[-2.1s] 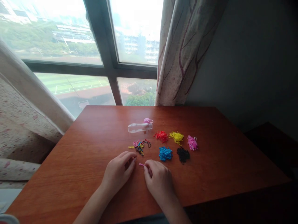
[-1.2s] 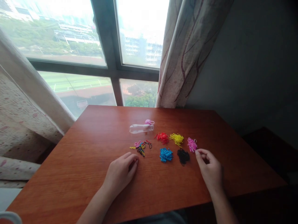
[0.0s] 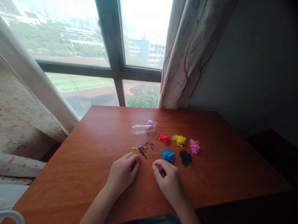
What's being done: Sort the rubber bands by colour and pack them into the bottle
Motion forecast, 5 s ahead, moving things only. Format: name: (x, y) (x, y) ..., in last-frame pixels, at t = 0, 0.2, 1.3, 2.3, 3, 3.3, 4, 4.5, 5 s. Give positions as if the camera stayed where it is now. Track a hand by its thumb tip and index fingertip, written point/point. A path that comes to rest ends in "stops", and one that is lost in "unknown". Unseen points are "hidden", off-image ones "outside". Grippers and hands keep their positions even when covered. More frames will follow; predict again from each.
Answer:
black rubber band: (145, 156) (145, 156) (145, 156) (146, 165) (165, 164) (188, 157) hidden hidden hidden
right hand: (156, 166)/(153, 168) (152, 169)/(148, 170) (147, 158)/(146, 159) (151, 168)/(148, 172) (169, 167)/(166, 169) (192, 160)/(192, 159) (162, 164)/(157, 165) (156, 167)/(152, 169) (156, 167)/(152, 169)

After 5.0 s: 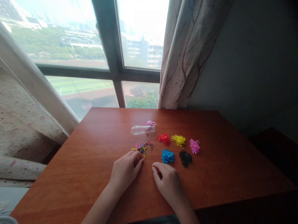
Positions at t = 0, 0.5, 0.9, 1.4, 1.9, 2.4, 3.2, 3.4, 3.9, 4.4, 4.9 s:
yellow rubber band: (144, 156) (144, 156) (144, 154) (148, 155) (176, 137) hidden hidden hidden hidden hidden hidden
black rubber band: hidden hidden hidden hidden hidden hidden (144, 154) (143, 155) (141, 159) (175, 164) (187, 160)
left hand: (140, 160)/(141, 160) (140, 159)/(141, 160) (143, 157)/(143, 159) (143, 159)/(145, 159) (176, 138)/(177, 139) (160, 142)/(161, 143) (135, 158)/(138, 159) stops
right hand: (156, 168)/(152, 170) (156, 168)/(151, 169) (156, 168)/(151, 170) (156, 168)/(152, 170) (156, 168)/(153, 172) (156, 168)/(152, 170) (147, 160)/(146, 156) (146, 157)/(145, 156) (147, 161)/(145, 163) (177, 167)/(176, 167) (191, 163)/(191, 164)

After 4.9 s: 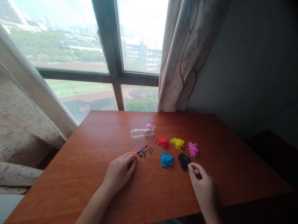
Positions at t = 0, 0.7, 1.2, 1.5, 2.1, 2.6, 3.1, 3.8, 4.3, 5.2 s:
blue rubber band: hidden (143, 156) (141, 158) (141, 160) (142, 164) (144, 158) (144, 163) (150, 157) (161, 152) (160, 150)
left hand: (135, 161)/(137, 162) (139, 159)/(142, 157) (135, 160)/(139, 160) (137, 160)/(140, 158) (137, 161)/(140, 163) (138, 159)/(140, 160) (139, 164)/(141, 165) (147, 157)/(148, 159) (159, 155)/(160, 156) (134, 165)/(136, 167)
right hand: (190, 166)/(190, 167) (149, 171)/(145, 174) (150, 170)/(147, 172) (150, 171)/(147, 172) (150, 170)/(146, 172) (151, 170)/(146, 171) (149, 164)/(145, 164) (151, 172)/(146, 173) (152, 174)/(147, 176) (145, 167)/(147, 166)

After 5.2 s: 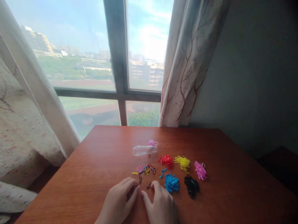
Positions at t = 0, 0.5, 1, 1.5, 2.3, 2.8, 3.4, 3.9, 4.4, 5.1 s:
black rubber band: (149, 186) (149, 184) (148, 184) (194, 191) hidden hidden hidden hidden hidden hidden
left hand: (136, 188)/(138, 191) (136, 189)/(139, 192) (136, 188)/(138, 192) (138, 188)/(139, 192) (138, 188)/(139, 190) (137, 187)/(138, 185) (137, 184)/(139, 184) (130, 176)/(131, 172) (131, 176)/(132, 177) (132, 177)/(133, 179)
right hand: (148, 192)/(150, 191) (151, 188)/(149, 192) (151, 187)/(150, 195) (196, 196)/(196, 199) (190, 196)/(189, 197) (154, 196)/(150, 202) (154, 200)/(151, 205) stops

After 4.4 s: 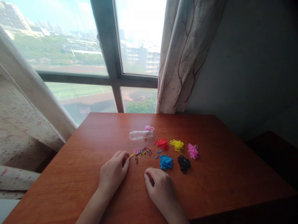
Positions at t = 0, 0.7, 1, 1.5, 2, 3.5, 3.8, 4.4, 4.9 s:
black rubber band: (136, 161) (136, 161) (136, 161) (136, 161) hidden (149, 169) (182, 166) (187, 163) hidden
yellow rubber band: (132, 155) (133, 155) (155, 151) (178, 140) hidden hidden hidden hidden hidden
left hand: (128, 158)/(128, 159) (129, 159)/(129, 160) (151, 151)/(152, 153) (177, 140)/(178, 141) (157, 144)/(158, 146) (133, 161)/(134, 163) (133, 162)/(134, 163) (133, 161)/(135, 163) (135, 162)/(137, 163)
right hand: (149, 176)/(146, 179) (149, 176)/(146, 180) (149, 176)/(146, 180) (151, 178)/(147, 179) (149, 177)/(146, 179) (152, 173)/(150, 177) (184, 170)/(184, 171) (189, 167)/(189, 166) (183, 171)/(182, 172)

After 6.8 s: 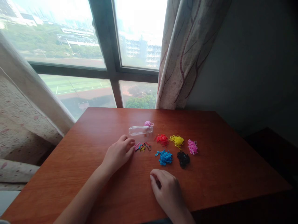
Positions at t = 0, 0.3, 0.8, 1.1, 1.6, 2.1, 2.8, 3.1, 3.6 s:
pink rubber band: (138, 146) (139, 147) (141, 153) (141, 154) (143, 160) (190, 149) (195, 145) hidden hidden
pink rubber band: (136, 147) (138, 149) (139, 157) stops
black rubber band: (136, 150) (137, 151) (138, 160) stops
left hand: (134, 146)/(134, 144) (136, 149)/(138, 150) (136, 156)/(139, 156) (134, 156)/(137, 157) (134, 157)/(137, 158) (133, 156)/(136, 158) (133, 157)/(136, 159) (133, 158)/(136, 160) (134, 161)/(137, 162)
right hand: (155, 176)/(151, 180) (151, 173)/(148, 177) (150, 168)/(146, 170) (145, 161)/(143, 159) (147, 161)/(144, 165) (190, 153)/(190, 154) (198, 144)/(196, 144) (166, 160)/(163, 161) (149, 173)/(145, 175)

